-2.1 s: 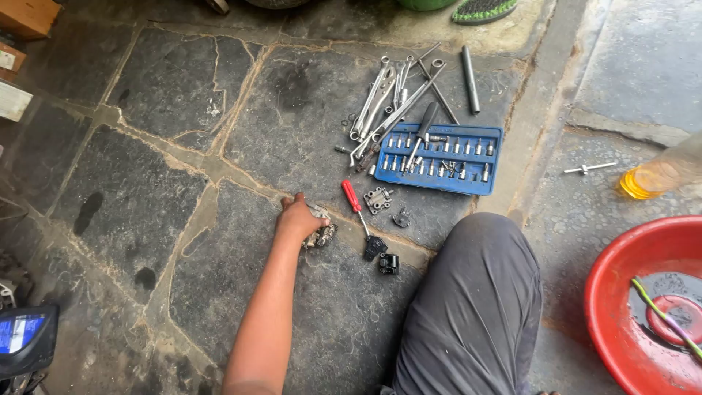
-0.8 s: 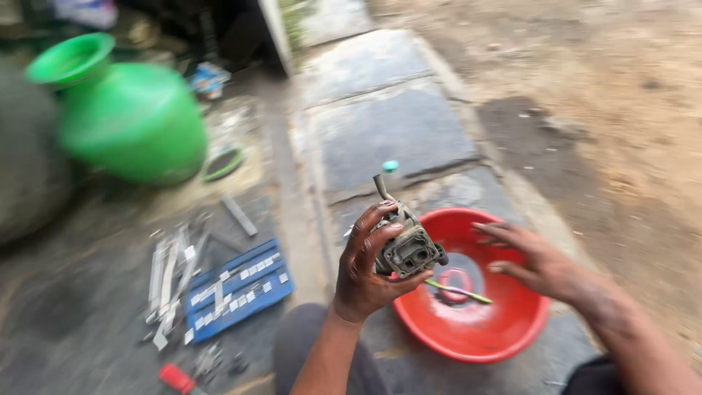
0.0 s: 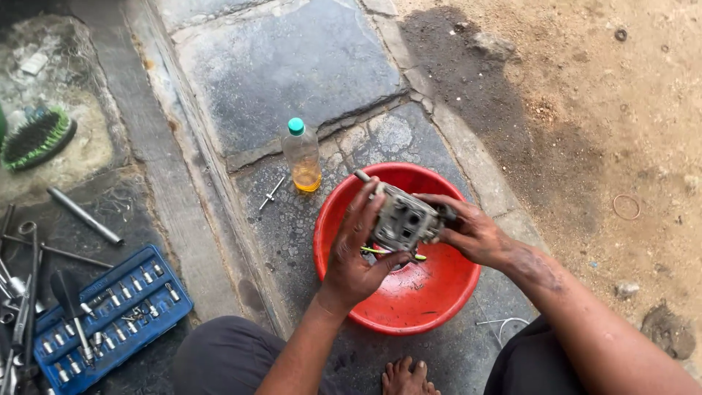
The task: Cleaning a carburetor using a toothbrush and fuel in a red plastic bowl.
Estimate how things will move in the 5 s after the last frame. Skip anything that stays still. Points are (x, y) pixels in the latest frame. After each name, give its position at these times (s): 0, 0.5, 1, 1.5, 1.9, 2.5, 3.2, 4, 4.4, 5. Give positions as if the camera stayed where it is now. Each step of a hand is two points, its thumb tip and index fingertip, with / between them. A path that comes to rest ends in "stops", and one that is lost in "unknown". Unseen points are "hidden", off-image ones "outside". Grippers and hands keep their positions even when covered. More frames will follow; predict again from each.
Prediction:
metal carburetor: (404, 221) (414, 227) (404, 228) (415, 224) (407, 224) (387, 218) (394, 218) (395, 230) (363, 203) (362, 208)
green and purple toothbrush: (393, 255) (393, 255) (393, 255) (393, 255) (393, 255) (393, 255) hidden hidden (395, 244) (427, 227)
left hand: (410, 258)/(372, 190) (423, 263)/(398, 206) (417, 263)/(381, 194) (378, 228)/(392, 213) (370, 214)/(398, 216) (355, 201)/(384, 195) (398, 233)/(352, 173) (384, 236)/(383, 188) (337, 197)/(353, 179) (334, 192)/(366, 188)
right hand: (433, 237)/(419, 200) (440, 239)/(424, 203) (438, 241)/(422, 199) (445, 205)/(426, 191) (442, 220)/(427, 194) (416, 209)/(413, 189) (442, 227)/(428, 204) (434, 229)/(420, 198) (423, 253)/(416, 241) (456, 236)/(435, 227)

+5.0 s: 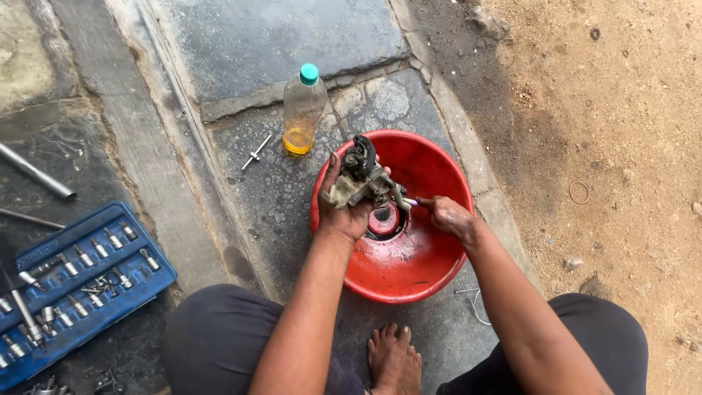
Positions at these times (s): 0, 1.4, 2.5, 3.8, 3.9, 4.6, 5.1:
metal carburetor: (360, 178) (354, 160) (354, 166) (346, 163) (352, 158) (365, 169) (359, 177)
green and purple toothbrush: (408, 201) (385, 195) (398, 190) (417, 212) (414, 193) (417, 199) (420, 208)
left hand: (330, 157)/(365, 155) (324, 169)/(345, 159) (334, 174)/(340, 160) (316, 170)/(334, 151) (324, 168)/(333, 151) (370, 186)/(354, 155) (366, 198)/(356, 153)
right hand: (436, 211)/(416, 201) (412, 237)/(397, 210) (416, 228)/(407, 195) (423, 214)/(417, 199) (417, 215)/(410, 198) (413, 230)/(415, 195) (413, 230)/(416, 194)

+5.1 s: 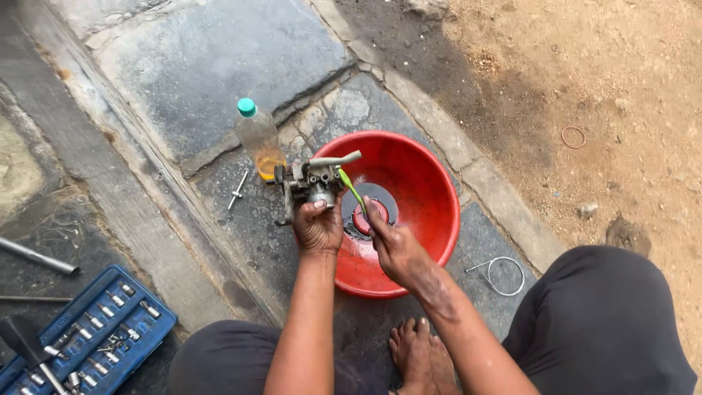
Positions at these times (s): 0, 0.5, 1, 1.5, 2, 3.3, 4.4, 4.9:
metal carburetor: (311, 184) (295, 182) (286, 183) (293, 184) (295, 186) (339, 188) (339, 194) (363, 205)
green and purple toothbrush: (358, 196) (334, 207) (333, 212) (332, 185) (330, 195) (393, 185) (391, 196) (418, 178)
left hand: (322, 201)/(304, 163) (296, 183)/(299, 169) (284, 182)/(297, 165) (291, 186)/(294, 175) (292, 187)/(294, 177) (360, 202)/(338, 170) (347, 189)/(335, 172) (363, 207)/(364, 173)
right hand: (374, 219)/(364, 184) (356, 227)/(340, 191) (362, 235)/(342, 200) (354, 228)/(342, 197) (344, 218)/(335, 187) (429, 201)/(408, 180) (415, 213)/(403, 203) (443, 180)/(431, 170)

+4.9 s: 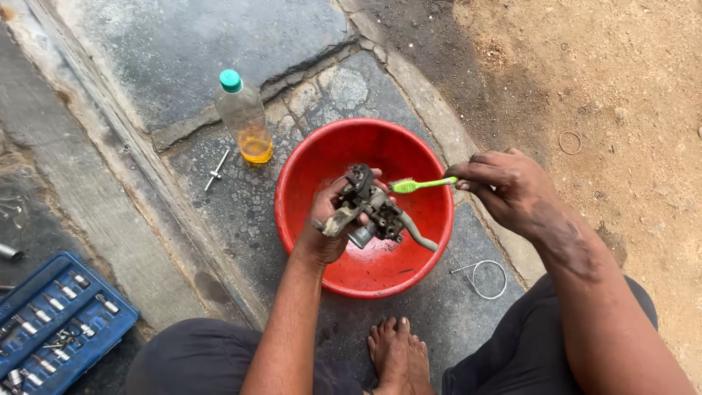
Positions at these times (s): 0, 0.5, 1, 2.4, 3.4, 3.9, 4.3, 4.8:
metal carburetor: (367, 208) (375, 218) (370, 218) (341, 198) (338, 187) (324, 167) (331, 170) (330, 172)
green and purple toothbrush: (430, 183) (427, 196) (417, 205) (383, 203) (377, 194) (400, 214) (387, 189) (385, 192)
left hand: (369, 213)/(372, 171) (371, 225)/(391, 187) (368, 235)/(380, 180) (307, 177)/(343, 169) (316, 167)/(329, 165) (320, 162)/(304, 153) (330, 171)/(320, 145) (327, 170)/(312, 146)
right hand: (457, 189)/(446, 176) (446, 199)/(437, 192) (442, 205)/(432, 195) (405, 226)/(392, 202) (412, 225)/(390, 198) (423, 248)/(406, 220) (414, 217)/(396, 185) (417, 220)/(397, 192)

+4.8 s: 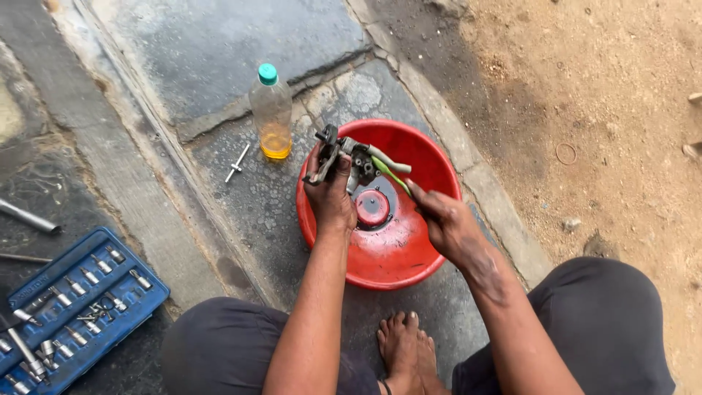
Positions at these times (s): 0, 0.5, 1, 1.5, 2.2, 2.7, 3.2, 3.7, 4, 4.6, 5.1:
metal carburetor: (347, 160) (356, 159) (358, 162) (330, 161) (356, 186) (340, 190) (353, 181) (353, 174) (360, 175) stops
green and purple toothbrush: (397, 180) (394, 180) (396, 185) (416, 187) (390, 189) (401, 186) (383, 188) (399, 190) (401, 193) (403, 197) (412, 197)
left hand: (346, 157)/(330, 138) (367, 161)/(341, 133) (372, 166)/(345, 132) (325, 155)/(315, 136) (363, 184)/(345, 169) (336, 182)/(328, 180) (360, 179)/(335, 164) (361, 177)/(339, 154) (362, 176)/(342, 153) (377, 177)/(359, 151) (371, 173)/(352, 149)
right hand: (426, 207)/(409, 179) (412, 209)/(402, 198) (412, 212)/(403, 208) (444, 206)/(427, 187) (409, 202)/(394, 185) (412, 195)/(406, 190) (402, 206)/(398, 202) (418, 209)/(411, 205) (421, 206)/(414, 197) (418, 210)/(409, 209) (436, 204)/(424, 194)

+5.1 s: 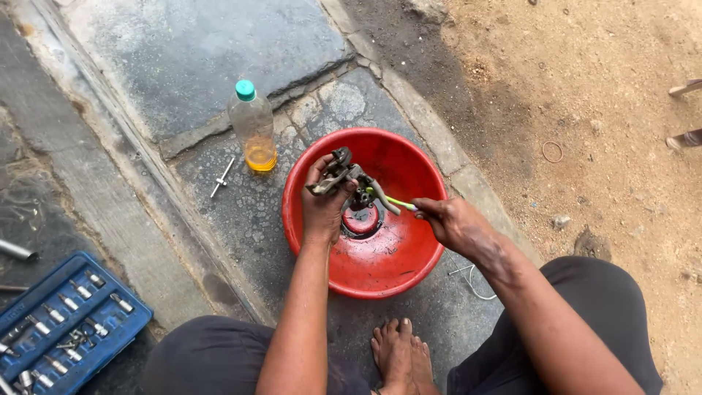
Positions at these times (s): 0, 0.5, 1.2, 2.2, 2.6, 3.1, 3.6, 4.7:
metal carburetor: (349, 181) (344, 180) (333, 182) (346, 181) (333, 175) (340, 184) (335, 183) (355, 179)
green and purple toothbrush: (399, 203) (390, 206) (412, 219) (392, 194) (393, 200) (372, 185) (383, 207) (384, 207)
left hand: (356, 181)/(336, 156) (355, 185)/(336, 158) (334, 185)/(323, 152) (342, 178)/(335, 158) (306, 168)/(335, 162) (329, 171)/(338, 165) (313, 173)/(336, 163) (341, 168)/(349, 168)
right hand: (423, 209)/(411, 200) (412, 215)/(406, 213) (438, 224)/(430, 214) (426, 211)/(404, 194) (424, 215)/(408, 198) (401, 205)/(387, 191) (410, 225)/(396, 209) (418, 209)/(407, 201)

